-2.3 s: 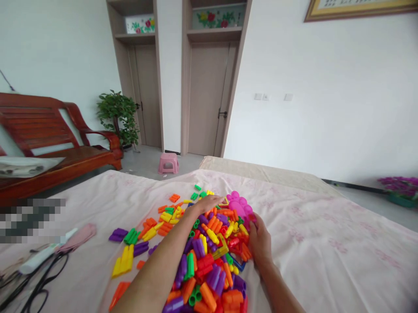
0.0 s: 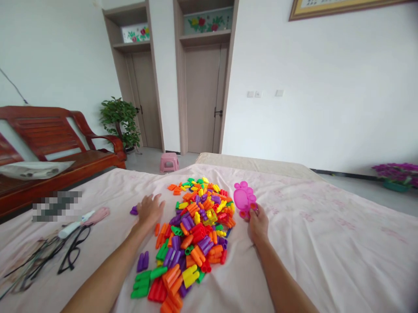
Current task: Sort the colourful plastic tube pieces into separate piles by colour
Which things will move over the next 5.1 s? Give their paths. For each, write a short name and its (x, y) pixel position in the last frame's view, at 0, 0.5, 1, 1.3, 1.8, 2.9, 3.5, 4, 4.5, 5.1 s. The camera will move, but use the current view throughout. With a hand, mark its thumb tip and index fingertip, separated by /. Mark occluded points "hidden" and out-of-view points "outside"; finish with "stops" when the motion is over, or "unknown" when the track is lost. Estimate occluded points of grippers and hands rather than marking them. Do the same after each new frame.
pink paw-shaped palette: (244, 198) (244, 199) (241, 198) (242, 199) (245, 198) (248, 198) (253, 200) (243, 199) (243, 189) (289, 208)
heap of colourful tube pieces: (193, 237) (192, 237) (195, 232) (199, 229) (205, 221) (202, 213) (200, 211) (198, 210) (196, 206) (194, 209)
left hand: (164, 203)/(161, 197) (175, 204)/(177, 201) (158, 288)/(167, 231) (190, 267)/(188, 225) (198, 214)/(200, 200) (231, 278)/(238, 263) (206, 200)/(210, 198) (186, 184)/(186, 186) (225, 214)/(229, 210) (235, 225)/(239, 219)
right hand: (250, 208)/(251, 204) (250, 209)/(249, 204) (249, 209)/(249, 204) (248, 209)/(249, 204) (250, 209)/(251, 204) (253, 209)/(254, 205) (257, 210)/(259, 205) (246, 210)/(246, 201) (248, 202)/(251, 193) (292, 218)/(296, 213)

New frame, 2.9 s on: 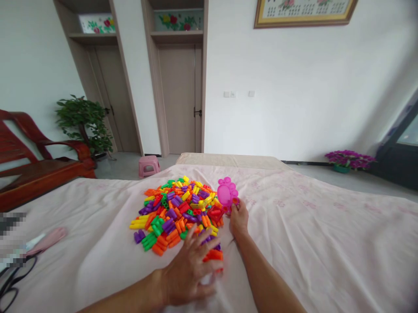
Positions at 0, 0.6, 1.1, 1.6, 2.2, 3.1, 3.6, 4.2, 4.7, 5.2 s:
pink paw-shaped palette: (227, 193) (229, 193) (218, 191) (218, 181) (261, 195) (243, 196) (230, 197) (182, 237) stops
heap of colourful tube pieces: (180, 215) (178, 212) (176, 211) (171, 207) (172, 210) (168, 210) (167, 205) (171, 206) (171, 207) (167, 206)
left hand: (210, 278)/(217, 259) (184, 200)/(189, 197) (163, 186)/(164, 188) (203, 212)/(207, 207) (215, 221)/(219, 215) (212, 218)/(216, 210) (199, 219)/(205, 218) (177, 206)/(180, 201) (158, 194)/(156, 192) (149, 201)/(149, 198)
right hand: (232, 202)/(233, 199) (236, 203)/(237, 198) (225, 205)/(225, 196) (226, 196)/(229, 188) (266, 206)/(269, 201) unknown

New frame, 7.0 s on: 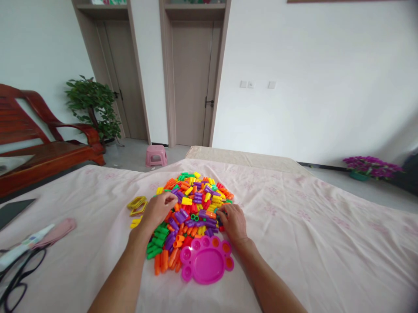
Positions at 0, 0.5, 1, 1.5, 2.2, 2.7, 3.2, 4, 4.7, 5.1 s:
teal and blue magnetic tiles: hidden (216, 209) (181, 201) (148, 205) stops
red magnetic tile: hidden hidden hidden hidden (212, 200) (149, 191) (139, 197) (141, 197) stops
orange plastic piece: hidden hidden hidden hidden hidden (227, 195) (231, 195) (227, 199) (207, 207) (205, 206)
left hand: (175, 200)/(176, 201) (206, 213)/(208, 205) (174, 192)/(176, 189) (142, 201)/(142, 199) (182, 197)/(182, 190) (152, 191)/(150, 190) (131, 197)/(132, 195) (151, 190)/(148, 184) (205, 210)/(204, 210) (203, 209)/(202, 211)
right hand: (219, 211)/(219, 212) (219, 210)/(218, 205) (232, 206)/(229, 200) (225, 203)/(223, 195) (219, 200)/(216, 201) (232, 201)/(225, 191) (233, 193)/(230, 194) (232, 197)/(231, 203) (211, 207)/(210, 210) (211, 206)/(209, 210)

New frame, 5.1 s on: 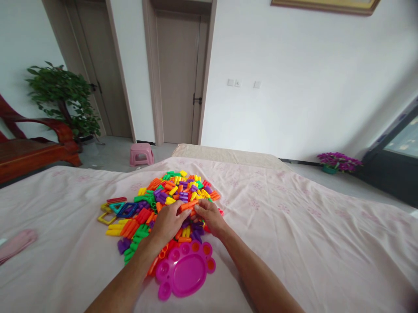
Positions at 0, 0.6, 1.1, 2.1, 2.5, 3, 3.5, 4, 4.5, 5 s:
yellow tube piece: hidden hidden hidden (237, 186) (242, 194) (246, 194) (251, 194) stops
yellow tube piece: hidden hidden hidden hidden hidden hidden (202, 201) (225, 192) (252, 195) (249, 191)
left hand: (188, 209)/(186, 210) (184, 203)/(186, 196) (119, 194)/(113, 189) (116, 201)/(113, 206) (114, 201)/(112, 206) (116, 201)/(113, 204) (117, 199)/(114, 203) (118, 200)/(114, 204) (118, 204)/(113, 204) (118, 200)/(114, 203)
right hand: (195, 206)/(194, 209) (218, 189)/(217, 200) (217, 198)/(213, 196) (240, 191)/(236, 187) (244, 198)/(240, 191) (239, 197)/(235, 194) (203, 208)/(199, 201) (229, 191)/(227, 190) (253, 199)/(254, 195) (256, 199)/(252, 189)

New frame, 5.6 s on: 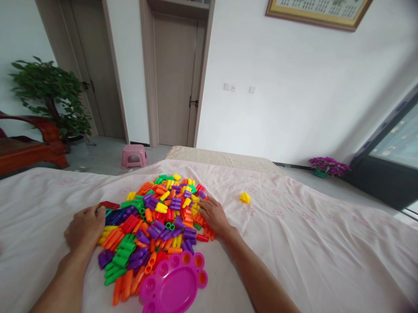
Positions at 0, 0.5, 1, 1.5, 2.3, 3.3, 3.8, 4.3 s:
yellow tube piece: (197, 208) (222, 197) (234, 202) stops
yellow tube piece: hidden hidden hidden hidden (224, 192) (238, 198) stops
green tube piece: (204, 209) (204, 209) (204, 209) (204, 209) (204, 209) (204, 210) (230, 193) (263, 203)
left hand: (102, 205)/(98, 209) (104, 206)/(99, 209) (102, 206)/(98, 209) (129, 201)/(131, 197) (131, 203)/(134, 197) (130, 202)/(131, 198) stops
right hand: (200, 209)/(197, 204) (223, 198)/(221, 194) (241, 205)/(235, 200) (217, 203)/(210, 197) (225, 196)/(223, 190) (209, 207)/(210, 210) (233, 196)/(233, 194) (266, 211)/(264, 204)

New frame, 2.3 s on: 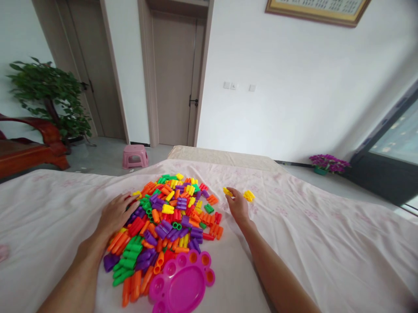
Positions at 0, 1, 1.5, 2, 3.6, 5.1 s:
yellow tube piece: (227, 191) (241, 196) stops
green tube piece: (209, 209) (209, 209) (234, 192) (266, 201) (263, 199) (263, 199)
right hand: (228, 195)/(226, 189) (213, 206)/(215, 209) (237, 194)/(237, 193) (270, 209)/(267, 202) (267, 195)/(266, 191) (196, 196)/(196, 191)

